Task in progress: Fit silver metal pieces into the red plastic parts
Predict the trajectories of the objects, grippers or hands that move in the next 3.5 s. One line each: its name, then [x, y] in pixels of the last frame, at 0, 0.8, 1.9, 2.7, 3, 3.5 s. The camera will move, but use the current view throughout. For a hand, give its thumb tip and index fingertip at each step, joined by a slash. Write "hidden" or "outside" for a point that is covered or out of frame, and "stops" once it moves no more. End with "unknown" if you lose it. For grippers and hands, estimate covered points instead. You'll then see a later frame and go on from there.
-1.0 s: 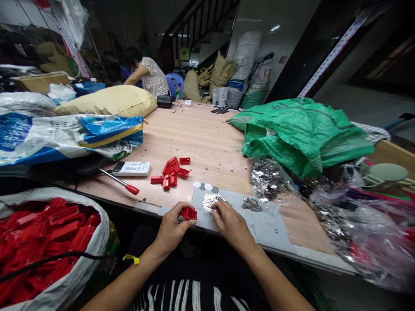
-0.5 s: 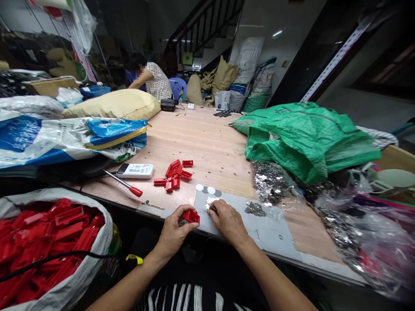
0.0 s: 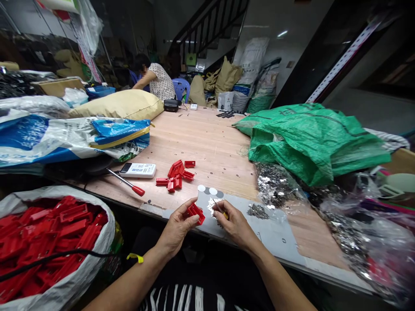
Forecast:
red plastic part: [196, 213] [201, 214] [202, 221] [202, 221] [200, 222] [197, 217]
small silver metal piece: [213, 210] [209, 221] [208, 226] [207, 226] [207, 226] hidden
left hand: [199, 215]/[197, 197] [204, 218]/[203, 201] [205, 228]/[211, 214] [202, 226]/[211, 215] [204, 229]/[208, 216] [194, 210]/[192, 213]
right hand: [215, 211]/[214, 211] [213, 224]/[205, 225] [216, 230]/[208, 229] [215, 229]/[207, 230] [213, 229]/[206, 226] [211, 224]/[203, 208]

